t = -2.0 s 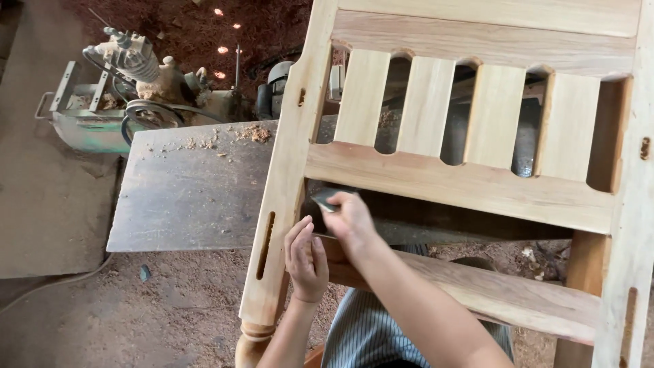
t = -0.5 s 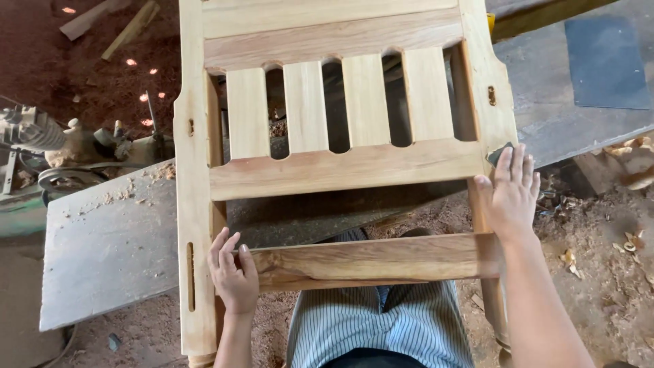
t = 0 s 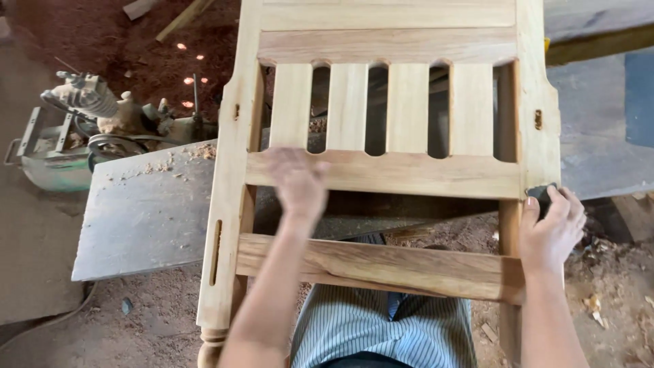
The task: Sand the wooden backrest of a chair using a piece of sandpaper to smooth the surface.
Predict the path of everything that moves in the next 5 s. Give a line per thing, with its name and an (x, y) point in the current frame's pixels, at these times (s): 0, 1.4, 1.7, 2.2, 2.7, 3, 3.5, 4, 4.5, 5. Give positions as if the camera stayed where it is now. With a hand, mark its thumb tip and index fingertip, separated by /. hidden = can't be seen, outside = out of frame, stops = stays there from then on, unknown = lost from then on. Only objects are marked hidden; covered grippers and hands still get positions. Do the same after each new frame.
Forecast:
small folded dark sandpaper piece: (541, 196) (366, 176) (365, 174) (262, 163) (326, 173) (245, 171) (242, 167) (256, 169) (288, 173) (288, 173)
left hand: (325, 158)/(289, 141) (206, 149)/(210, 161) (209, 150)/(218, 164) (205, 150)/(218, 166) (208, 150)/(218, 158) (205, 149)/(217, 160) (206, 151)/(216, 163) stops
right hand: (531, 203)/(551, 196) (362, 190)/(366, 162) (358, 184)/(359, 164) (262, 173)/(259, 156) (321, 185)/(320, 170) (249, 178)/(242, 166) (242, 174)/(240, 160) (252, 176)/(252, 162) (280, 182)/(280, 167) (284, 180)/(285, 168)

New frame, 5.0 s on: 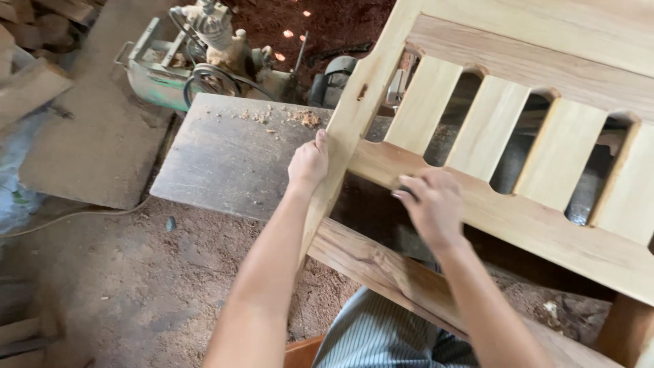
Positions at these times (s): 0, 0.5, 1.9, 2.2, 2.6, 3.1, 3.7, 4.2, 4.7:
small folded dark sandpaper piece: (406, 189) (416, 190) (431, 192) (512, 228) (384, 174) (532, 253) (582, 274) (623, 291) outside
left hand: (322, 130)/(324, 148) (320, 129)/(322, 150) (324, 127)/(323, 142) (325, 126)/(324, 141) (322, 126)/(322, 140) (323, 127)/(323, 142) (325, 126)/(323, 141) (323, 128)/(318, 133) (474, 228)/(458, 176)
right hand: (398, 195)/(405, 183) (404, 199)/(410, 188) (420, 202)/(423, 191) (494, 237)/(508, 223) (381, 184)/(382, 174) (515, 250)/(531, 237) (380, 175)/(368, 160) (629, 303)/(632, 276) outside

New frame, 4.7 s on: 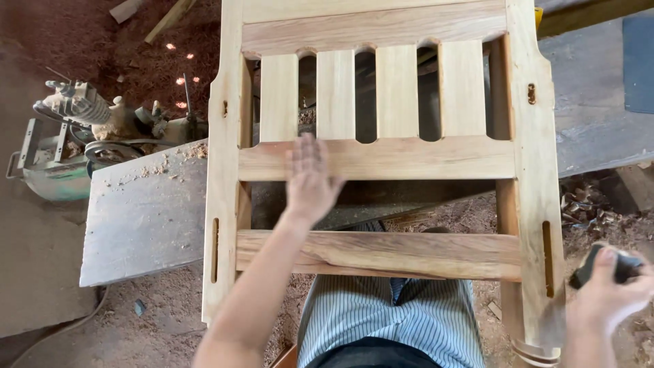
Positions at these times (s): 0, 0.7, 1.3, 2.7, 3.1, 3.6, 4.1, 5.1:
small folded dark sandpaper piece: (607, 266) (600, 264) (599, 246) (591, 242) (581, 240) (572, 252) (582, 252) (463, 165)
left hand: (345, 171)/(316, 137) (432, 175)/(440, 136) (384, 184)/(373, 129) (382, 187)/(367, 131) (379, 188)/(364, 133) (424, 187)/(414, 139) (456, 175)/(459, 143) (289, 153)/(271, 132)
right hand: (606, 251)/(624, 256) (605, 254)/(621, 260) (590, 237)/(621, 239) (581, 238)/(609, 235) (571, 239)/(596, 234) (568, 250)/(586, 247) (582, 247)/(599, 246) (459, 178)/(459, 166)

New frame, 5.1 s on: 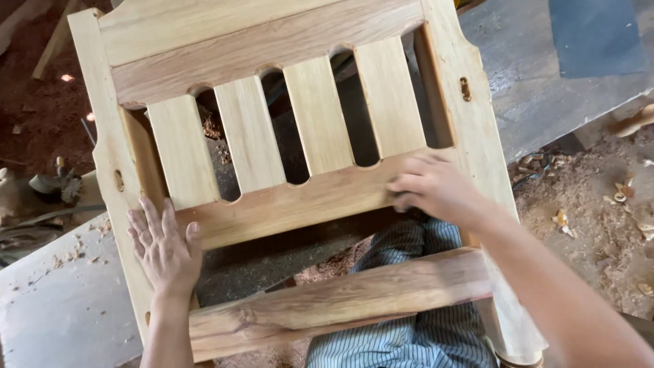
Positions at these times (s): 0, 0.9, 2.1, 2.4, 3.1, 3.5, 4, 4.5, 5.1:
small folded dark sandpaper piece: (401, 190) (353, 233) (438, 178) (396, 185) (385, 193) (449, 170) (438, 179) (381, 198) (387, 194)
left hand: (193, 222)/(165, 199) (350, 242)/(352, 227) (444, 189)/(429, 144) (412, 197)/(404, 156) (400, 204)/(392, 166) (456, 185)/(454, 144) (448, 189)/(442, 146) (391, 207)/(377, 163) (392, 204)/(384, 160)
right hand: (400, 207)/(396, 192) (377, 233)/(375, 226) (521, 240)/(538, 231) (520, 242)/(541, 232) (517, 241)/(539, 232) stops

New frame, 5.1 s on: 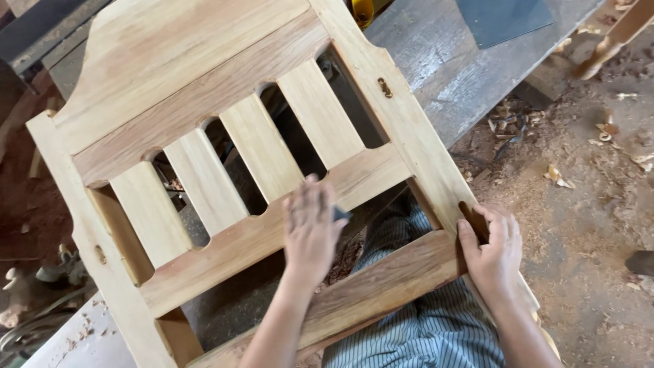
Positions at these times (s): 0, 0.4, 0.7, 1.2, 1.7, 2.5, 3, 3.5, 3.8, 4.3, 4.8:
small folded dark sandpaper piece: (333, 213) (247, 269) (221, 279) (229, 271) (247, 257) (272, 279) (274, 286) (261, 293) (256, 295) (322, 239) (353, 226)
left hand: (343, 220)/(320, 183) (267, 270)/(239, 249) (242, 274)/(210, 272) (241, 262)/(212, 262) (271, 264)/(246, 244) (271, 287)/(269, 269) (275, 292)/(269, 277) (264, 298)/(254, 284) (257, 302)/(250, 291) (306, 261)/(291, 232) (211, 297)/(185, 263)
right hand: (461, 224)/(477, 209) (351, 212)/(369, 161) (290, 276)/(274, 230) (453, 199)/(476, 174) (450, 206)/(467, 186) (355, 201)/(366, 157) (323, 199)/(347, 151) (318, 209)/(331, 167) (285, 208)/(281, 167) (336, 239)/(333, 225) (352, 225)/(350, 205)

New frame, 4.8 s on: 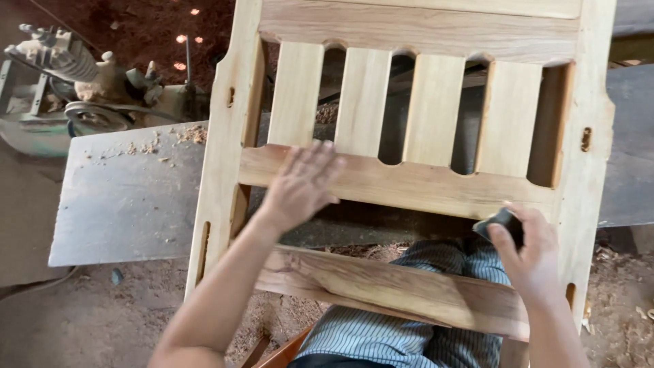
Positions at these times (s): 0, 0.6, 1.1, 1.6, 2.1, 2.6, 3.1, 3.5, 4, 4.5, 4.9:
small folded dark sandpaper piece: (501, 226) (351, 195) (335, 193) (279, 167) (268, 177) (252, 174) (245, 171) (248, 170) (247, 177) (251, 177) (246, 173)
left hand: (336, 195)/(340, 153) (234, 172)/(199, 147) (219, 170)/(208, 156) (209, 163)/(208, 151) (210, 160)/(209, 147) (209, 161)/(207, 151) (208, 163)/(207, 153) stops
right hand: (503, 224)/(512, 207) (342, 202)/(354, 181) (327, 204)/(335, 181) (272, 177)/(280, 153) (264, 187)/(270, 169) (248, 183)/(255, 169) (242, 178)/(250, 165) (243, 179)/(249, 163) (242, 184)/(248, 171) (248, 187)/(254, 172) (242, 180)/(250, 165)

